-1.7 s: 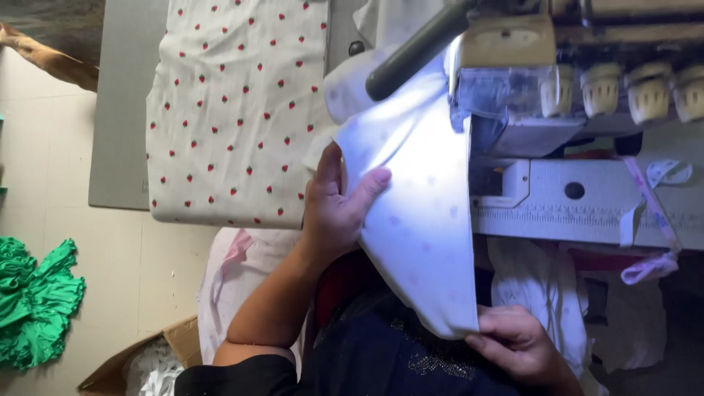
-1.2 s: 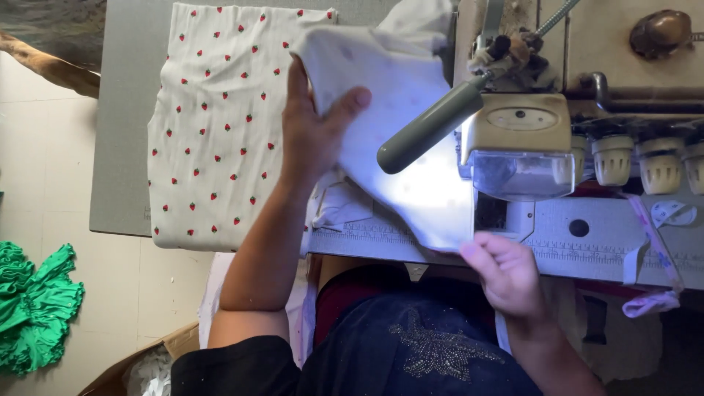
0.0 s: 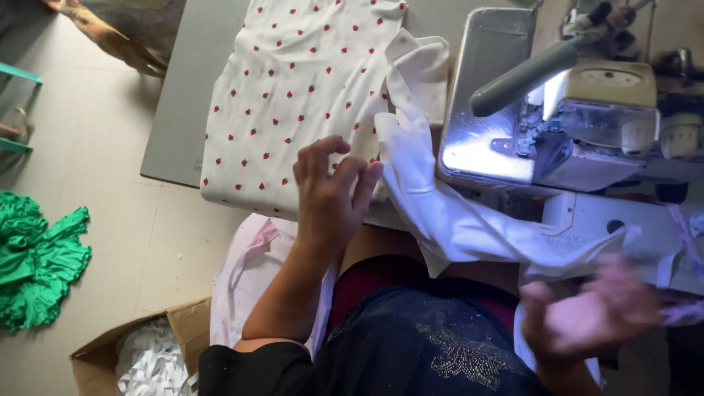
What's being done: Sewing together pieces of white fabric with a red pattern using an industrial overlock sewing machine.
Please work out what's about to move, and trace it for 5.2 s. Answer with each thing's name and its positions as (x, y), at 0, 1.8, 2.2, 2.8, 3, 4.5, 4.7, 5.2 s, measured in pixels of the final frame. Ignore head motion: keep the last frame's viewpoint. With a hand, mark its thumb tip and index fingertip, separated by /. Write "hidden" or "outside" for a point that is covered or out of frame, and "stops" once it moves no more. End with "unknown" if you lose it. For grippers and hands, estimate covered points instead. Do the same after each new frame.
white strawberry-print fabric piece: hidden (380, 146) (447, 221) (397, 197) (409, 243) (477, 235) (482, 231) (478, 206)
left hand: (377, 166)/(362, 169) outside (512, 179)/(509, 177) (167, 200)/(141, 175) (250, 298)/(248, 291) (539, 156)/(531, 152) (533, 154)/(527, 152) (526, 89)/(524, 81)
right hand: (536, 285)/(613, 283) (426, 218)/(416, 192) (471, 320)/(466, 319) (502, 295)/(500, 288) (494, 294)/(511, 269) (490, 260)/(493, 267) (501, 267)/(495, 276) (510, 224)/(506, 231)

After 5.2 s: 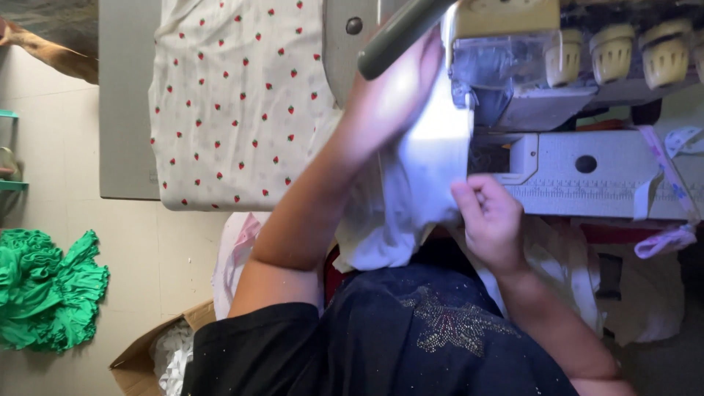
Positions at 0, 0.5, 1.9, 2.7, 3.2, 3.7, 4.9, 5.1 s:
white strawberry-print fabric piece: (416, 176) (392, 156) (321, 148) (408, 329) (365, 175) (361, 179) (393, 192) (395, 185)
left hand: (435, 37)/(432, 27) (434, 236)/(431, 228) (382, 168)/(388, 154) (410, 308)/(446, 300) (318, 135)/(308, 105) (399, 132)/(402, 120) (434, 125)/(435, 90) (432, 110)/(423, 98)
right hand: (458, 188)/(455, 196) (449, 216)/(449, 213) (457, 156)/(431, 162) (476, 393)/(465, 304) (451, 172)/(459, 159) (430, 210)/(433, 185) (432, 213)/(440, 205) (431, 214)/(439, 225)

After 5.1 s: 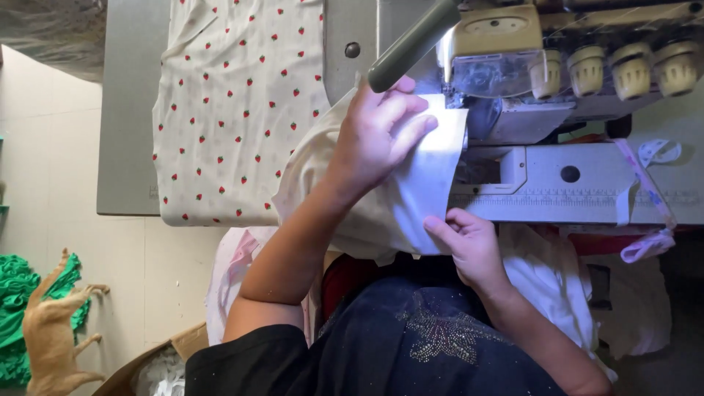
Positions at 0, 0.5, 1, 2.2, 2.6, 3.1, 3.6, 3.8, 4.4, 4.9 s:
white strawberry-print fabric piece: (396, 192) (398, 205) (403, 177) (369, 116) (342, 136) (454, 255) (464, 314) (456, 285) (443, 327) (393, 254)
left hand: (431, 120)/(422, 110) (426, 124)/(424, 126) (421, 92)/(415, 94) (415, 162)/(426, 139) (370, 138)/(377, 98) (442, 241)/(443, 209) (344, 350)/(369, 328) (453, 283)/(465, 239) outside (316, 286)/(317, 274)
right hand: (429, 221)/(437, 232) (438, 246)/(442, 248) (445, 222)/(445, 229) (459, 153)/(453, 169) (448, 165)/(432, 173) (496, 235)/(477, 220) (621, 279)/(593, 271) (476, 259)/(487, 257) (540, 259)/(510, 250) (486, 221)/(463, 206)

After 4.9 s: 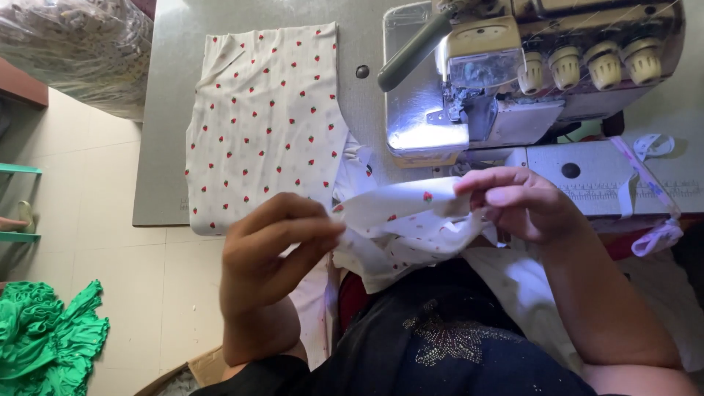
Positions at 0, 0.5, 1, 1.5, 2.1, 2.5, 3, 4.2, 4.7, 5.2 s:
white strawberry-print fabric piece: (401, 225) (389, 252) (340, 232) (412, 208) (426, 175) (423, 157) (419, 173) (413, 145) (422, 169) (414, 184)
left hand: (337, 239)/(338, 224) (410, 217)/(422, 189) (312, 179)/(316, 175) (429, 123)/(407, 115) (430, 86)/(429, 71) (391, 115)/(394, 119) (401, 260)/(401, 246) (403, 146)/(352, 102) (410, 208)/(425, 229) (396, 232)/(381, 206)
right hand: (485, 203)/(463, 190) (431, 238)/(437, 164) (382, 250)/(377, 245) (439, 283)/(432, 271) (453, 258)/(446, 253) (445, 233)/(443, 221) (442, 251)/(439, 256) (456, 141)/(460, 142) (467, 236)/(445, 226) (470, 240)/(464, 234)

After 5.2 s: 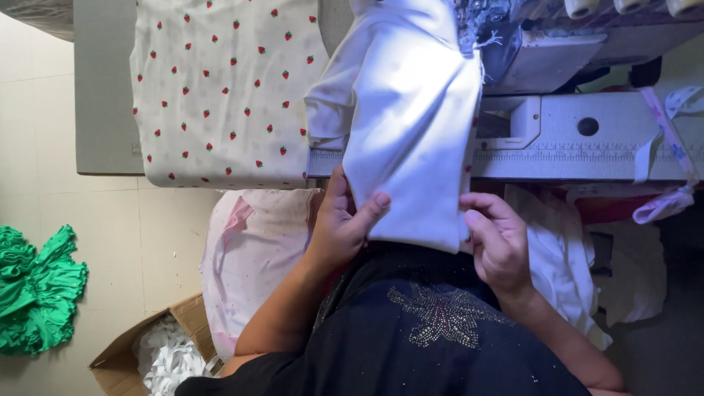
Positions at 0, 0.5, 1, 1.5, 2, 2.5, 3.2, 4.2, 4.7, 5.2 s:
white strawberry-print fabric piece: (409, 137) (409, 132) (407, 119) (408, 141) (404, 81) (415, 95) (401, 38) (402, 128) hidden hidden
left hand: (385, 197)/(368, 163) (359, 174)/(350, 142) (347, 162)/(336, 127) (347, 175)/(327, 133) (327, 49)/outside (392, 159)/(369, 116) (417, 44)/(397, 18) (353, 131)/(338, 127) outside outside
right hand: (469, 208)/(463, 201) (445, 228)/(448, 210) (430, 223)/(439, 226) (477, 282)/(487, 282) (454, 147)/(462, 148) (439, 198)/(447, 183) (456, 122)/(456, 130) (553, 135)/(590, 105) unknown

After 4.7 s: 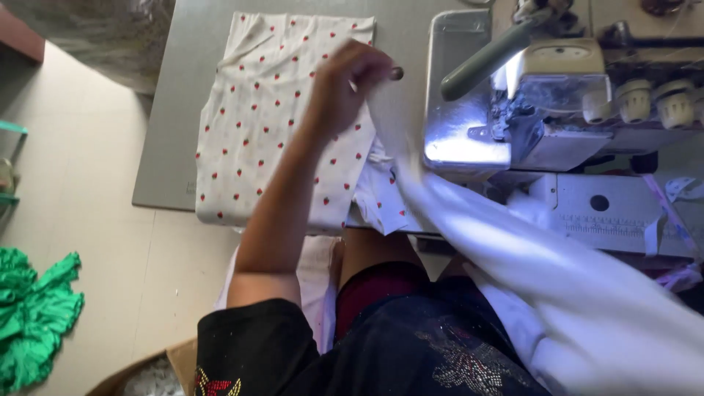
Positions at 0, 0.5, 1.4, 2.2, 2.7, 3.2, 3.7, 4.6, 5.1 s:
white strawberry-print fabric piece: hidden (261, 120) (308, 158) (404, 211) (183, 276) (368, 242) (433, 199) (428, 283) (457, 205)
white strawberry-print fabric piece: hidden hidden hidden (405, 196) (394, 206) (446, 173) stops
left hand: (390, 79)/(392, 75) (351, 30)/(359, 29) outside (468, 156)/(478, 142) (126, 342)/(128, 333) (247, 201)/(233, 175) (357, 256)/(364, 205) (503, 221)/(505, 216) (504, 132)/(499, 130)

